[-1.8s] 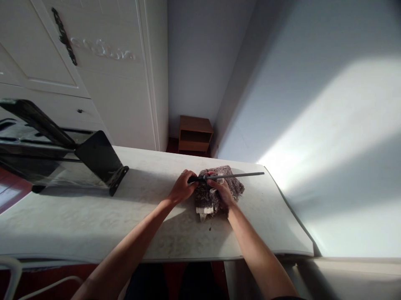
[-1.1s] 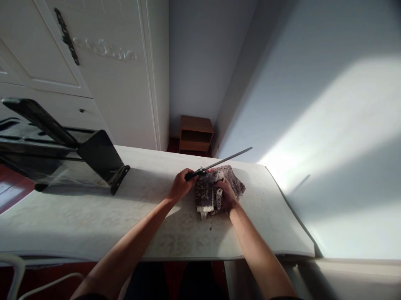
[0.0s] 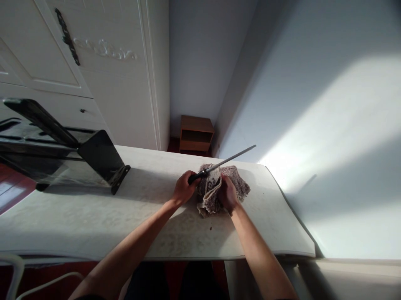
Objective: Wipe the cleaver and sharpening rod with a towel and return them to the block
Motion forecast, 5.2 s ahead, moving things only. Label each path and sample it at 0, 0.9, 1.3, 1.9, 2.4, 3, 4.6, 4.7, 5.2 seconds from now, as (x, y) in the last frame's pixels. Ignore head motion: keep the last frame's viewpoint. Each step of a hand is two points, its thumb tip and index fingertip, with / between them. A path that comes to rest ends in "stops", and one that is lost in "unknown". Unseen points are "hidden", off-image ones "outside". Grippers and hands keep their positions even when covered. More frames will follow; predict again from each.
sharpening rod with black handle: (222, 163) (233, 177) (230, 168) (234, 175) (235, 186) (234, 181) (231, 171) (231, 171) (228, 172)
left hand: (199, 180)/(197, 178) (204, 185)/(204, 181) (206, 182)/(204, 181) (206, 186)/(204, 193) (205, 189)/(199, 199) (205, 184)/(200, 195) (202, 182)/(205, 178) (201, 182)/(203, 178) (197, 180)/(199, 176)
right hand: (221, 174)/(213, 176) (216, 181)/(211, 182) (220, 175)/(211, 179) (216, 181)/(211, 183) (211, 189)/(211, 186) (211, 184)/(209, 184) (215, 176)/(214, 182) stops

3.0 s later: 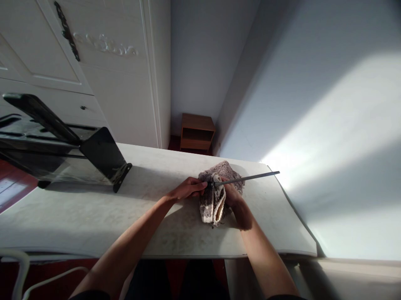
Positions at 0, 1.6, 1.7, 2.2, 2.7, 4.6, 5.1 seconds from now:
sharpening rod with black handle: (237, 180) (233, 170) (233, 169) (230, 171) (211, 150) hidden (236, 161)
left hand: (208, 183)/(202, 194) (204, 181)/(207, 177) (203, 180)/(205, 177) (199, 179)/(201, 174) (202, 173)/(202, 174) (202, 178)/(205, 177) (211, 193)/(215, 191)
right hand: (214, 183)/(211, 183) (217, 175)/(216, 181) stops

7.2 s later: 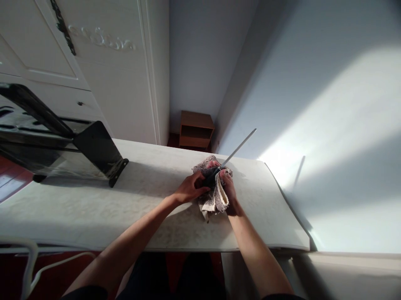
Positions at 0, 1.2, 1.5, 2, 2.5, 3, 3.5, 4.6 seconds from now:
sharpening rod with black handle: (228, 159) (222, 158) (222, 158) (215, 159) (218, 157) (220, 157) (215, 157) (212, 156)
left hand: (211, 189)/(203, 183) (206, 187)/(204, 179) (208, 187)/(204, 179) (207, 183)/(205, 181) (209, 183)/(205, 175) (207, 186)/(206, 175) (203, 184)/(204, 183) (201, 173)/(199, 177)
right hand: (223, 170)/(216, 164) (212, 174)/(208, 164) (212, 174)/(208, 165) (212, 171)/(208, 165) (210, 173)/(208, 164) (209, 175)/(208, 164) (209, 174)/(208, 164) (212, 170)/(207, 165)

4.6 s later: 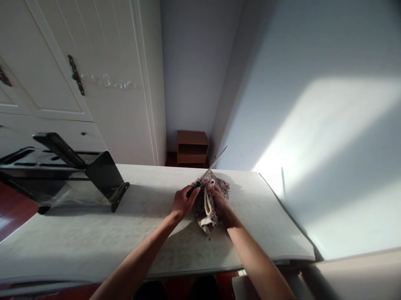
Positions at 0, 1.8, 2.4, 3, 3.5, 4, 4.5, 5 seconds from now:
sharpening rod with black handle: (207, 172) outside outside outside outside outside (2, 124) (34, 153)
right hand: (209, 185)/(204, 181) (205, 191)/(202, 187) (205, 190)/(205, 189) (203, 192)/(204, 189) (204, 190)/(205, 190) (203, 191)/(205, 189) (204, 189)/(202, 185) (204, 190)/(203, 185)

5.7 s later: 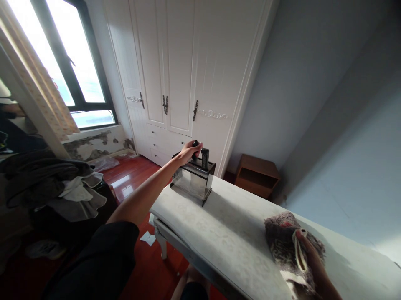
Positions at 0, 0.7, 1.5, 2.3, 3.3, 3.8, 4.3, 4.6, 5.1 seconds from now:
brown patterned towel: (291, 248) (293, 249) (293, 247) (305, 261) (311, 254) (305, 252) (351, 296) outside outside
left hand: (204, 144)/(199, 148) (203, 146)/(200, 148) (190, 154)/(193, 156) (269, 251)/(267, 252) (281, 269)/(279, 269) (281, 268)/(279, 268) (282, 267)/(276, 264) (283, 269)/(276, 263) (281, 271)/(276, 268)
right hand: (295, 230)/(286, 224) (294, 230)/(286, 222) (295, 230)/(283, 224) (299, 243)/(293, 239) (314, 236)/(315, 233) (302, 234)/(308, 232) (357, 275)/(379, 275) outside outside

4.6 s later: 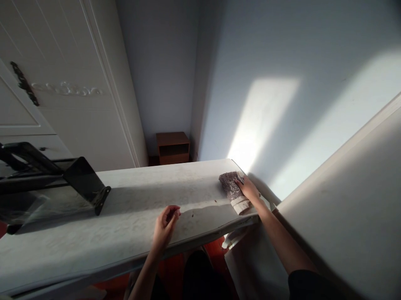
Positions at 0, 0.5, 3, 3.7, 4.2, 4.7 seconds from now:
sharpening rod with black handle: (22, 168) (22, 168) (64, 163) (175, 145) (214, 143) (222, 144)
black and clear knife block with cleaver: (45, 194) (45, 194) (65, 181) (175, 158) (214, 153) (222, 154)
right hand: (236, 180)/(241, 176) (242, 180)/(248, 174) (106, 181)/(110, 155) (196, 158)/(191, 143) (229, 152)/(224, 145) (237, 153)/(236, 150)

